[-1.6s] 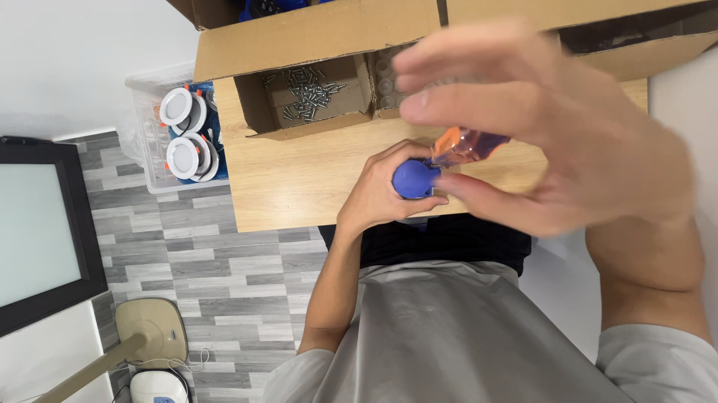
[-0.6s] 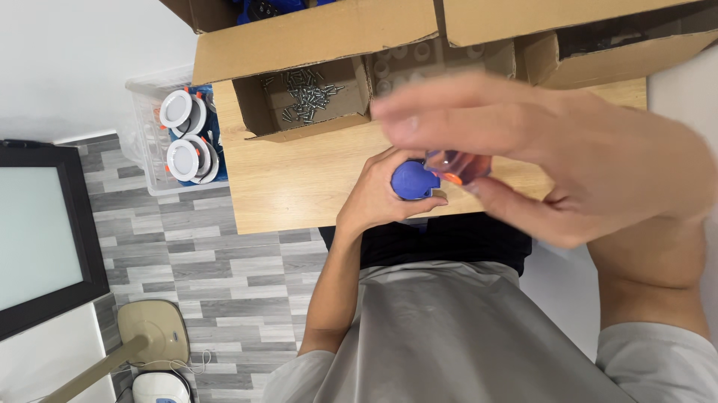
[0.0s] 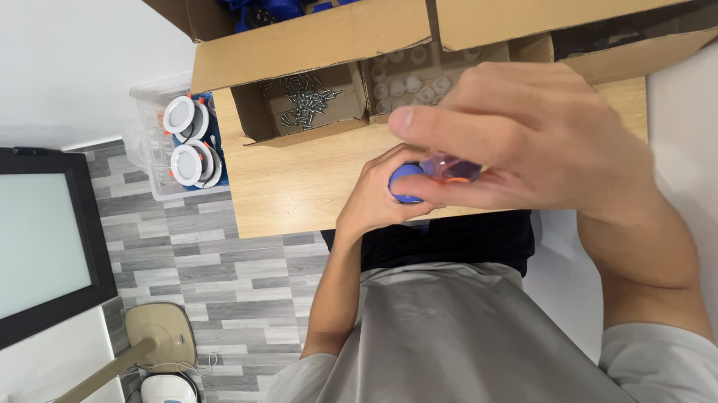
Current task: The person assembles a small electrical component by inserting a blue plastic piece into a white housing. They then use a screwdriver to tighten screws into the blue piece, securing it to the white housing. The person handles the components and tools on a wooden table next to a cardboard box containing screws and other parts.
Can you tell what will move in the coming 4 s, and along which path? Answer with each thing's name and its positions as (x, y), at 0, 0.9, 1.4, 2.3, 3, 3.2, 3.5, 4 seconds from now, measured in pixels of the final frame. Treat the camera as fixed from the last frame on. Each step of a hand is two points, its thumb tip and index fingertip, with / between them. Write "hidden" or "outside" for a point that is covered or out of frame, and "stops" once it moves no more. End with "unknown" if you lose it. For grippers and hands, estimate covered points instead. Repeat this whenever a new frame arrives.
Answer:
orange-handled screwdriver: (449, 169) (432, 164) (439, 179) (441, 168) (441, 165) (439, 162) (439, 163) (434, 170)
left hand: (437, 198)/(431, 164) (445, 201)/(431, 164) (436, 201)/(426, 164) (440, 201)/(422, 162) (444, 205)/(425, 167) (446, 204)/(426, 163) (446, 206)/(413, 175) (443, 204)/(423, 165)
right hand: (397, 179)/(400, 123) (411, 161)/(391, 131) (384, 215)/(407, 136) (393, 174)/(396, 126) (453, 167)/(418, 143) (412, 174)/(395, 135) (444, 166)/(398, 145) (424, 181)/(406, 148)

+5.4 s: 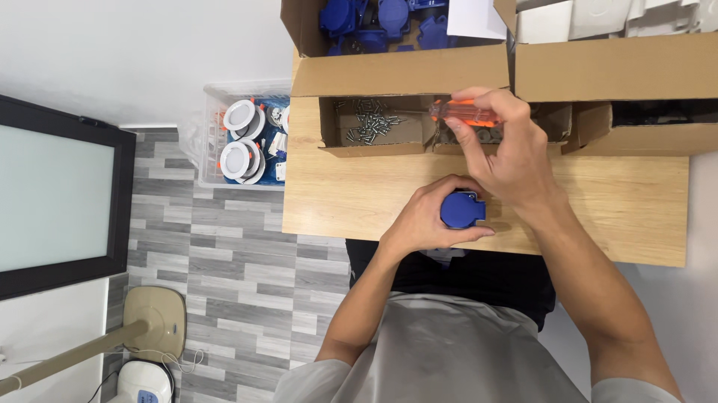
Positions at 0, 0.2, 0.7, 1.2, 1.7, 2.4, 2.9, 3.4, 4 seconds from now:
orange-handled screwdriver: (451, 111) (457, 111) (538, 148) (582, 223) (587, 226) (578, 222) (589, 217) (639, 225) (609, 216)
small metal screw: hidden hidden (403, 117) (427, 177) (428, 197) (432, 209) (444, 217) (477, 225) (481, 218)
left hand: (489, 235)/(482, 193) (489, 233)/(482, 192) (458, 216)/(451, 172) (441, 193)/(427, 170) (429, 198)/(427, 188) (425, 211)/(428, 211) (438, 218)/(439, 222) (478, 240)/(477, 201) (465, 236)/(478, 195)
right hand: (451, 119)/(480, 103) (456, 120)/(485, 103) (576, 156)/(652, 160) (640, 246)/outside (665, 246)/outside (644, 231)/(693, 219) (655, 219)/(689, 207) outside (646, 233)/(702, 184)

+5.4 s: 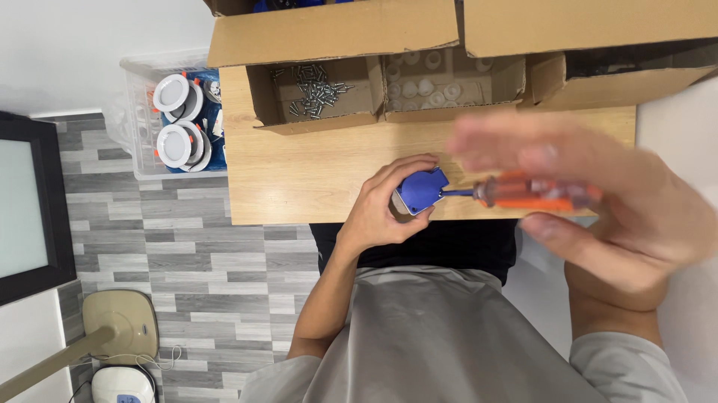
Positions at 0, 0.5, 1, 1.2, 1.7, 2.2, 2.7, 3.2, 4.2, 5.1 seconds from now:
orange-handled screwdriver: (516, 193) (502, 198) (512, 198) (515, 212) (510, 206) (505, 207) (507, 201) (508, 203) (503, 205) (488, 193)
right hand: (542, 206)/(526, 159) (472, 205)/(512, 168) (527, 224)/(508, 169) (548, 208)/(511, 185) (442, 192)/(509, 169) (534, 212)/(493, 193) (465, 202)/(490, 175) (498, 219)/(488, 187) (438, 232)/(507, 174) (472, 212)/(483, 167)

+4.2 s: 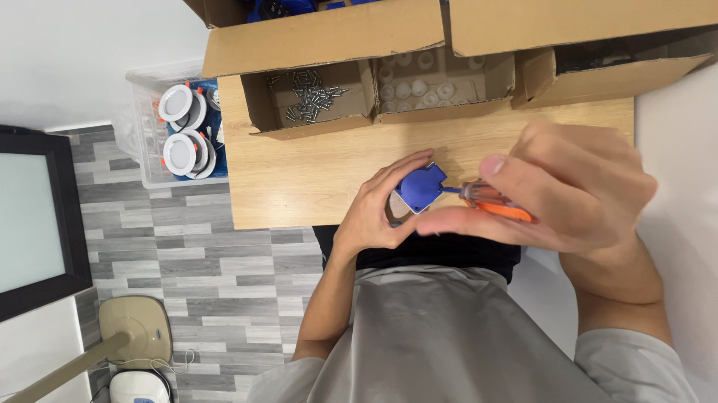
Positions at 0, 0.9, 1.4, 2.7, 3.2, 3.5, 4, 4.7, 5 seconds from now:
orange-handled screwdriver: (488, 199) (475, 188) (484, 195) (433, 86) (351, 79) (364, 77) (461, 107) (521, 171) (517, 177)
small metal screw: hidden hidden hidden hidden hidden hidden (311, 92) (357, 166) (357, 175)
left hand: (424, 210)/(429, 160) (426, 210)/(430, 159) (428, 209)/(429, 159) (433, 212)/(416, 160) (430, 211)/(414, 160) (430, 212)/(415, 160) (427, 221)/(404, 155) (363, 174)/(365, 154) (363, 178)/(365, 166)
right hand: (426, 228)/(490, 168) (461, 207)/(466, 162) (523, 171)/(472, 185) (435, 88)/(444, 60) (349, 91)/(357, 69) (364, 91)/(374, 68) (497, 122)/(561, 103) (577, 184)/(627, 162) (576, 188)/(624, 166)

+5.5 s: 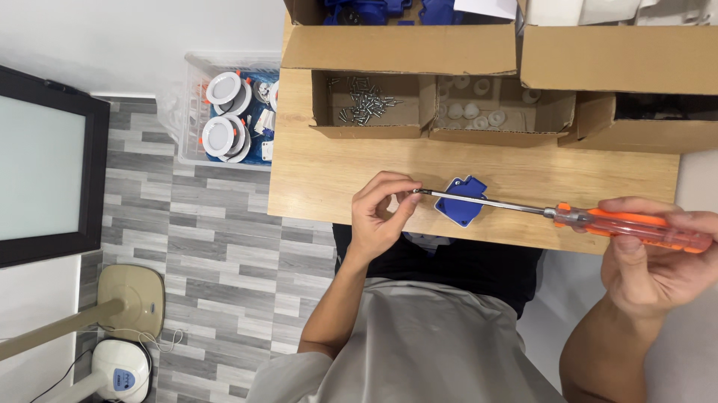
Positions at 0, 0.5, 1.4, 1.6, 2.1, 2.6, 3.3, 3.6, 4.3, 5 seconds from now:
orange-handled screwdriver: (570, 216) (570, 221) (645, 252) (637, 243) (625, 228) (606, 224) (614, 222) (589, 251) (590, 242) (596, 245)
small metal screw: (415, 191) (419, 195) (464, 239) (481, 224) (487, 219) (490, 217) (496, 211) (491, 218) (496, 215) (499, 215)
left hand: (420, 195)/(420, 186) (421, 197)/(421, 190) (467, 239)/(472, 204) (450, 226)/(484, 187) (467, 226)/(484, 193) stops
right hand: (626, 232)/(678, 220) (622, 241)/(668, 228) outside/(703, 251) outside/(699, 227) (680, 241)/(678, 197) (602, 241)/(600, 198) (620, 248)/(701, 188) (630, 251)/(581, 237) (572, 262)/(620, 230) (541, 237)/(642, 234)

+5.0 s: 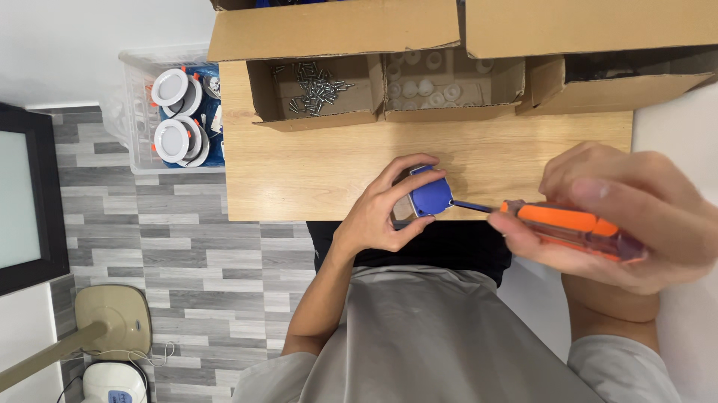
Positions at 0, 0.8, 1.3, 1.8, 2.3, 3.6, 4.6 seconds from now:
orange-handled screwdriver: (547, 224) (544, 224) (541, 225) (545, 229) (540, 224) (529, 217) (535, 235)
right hand: (496, 219)/(590, 209) (529, 250)/(552, 203) (468, 219)/(579, 200) (579, 228)/(517, 217) (487, 199)/(555, 190) (556, 240)/(551, 205) (579, 240)/(544, 248)

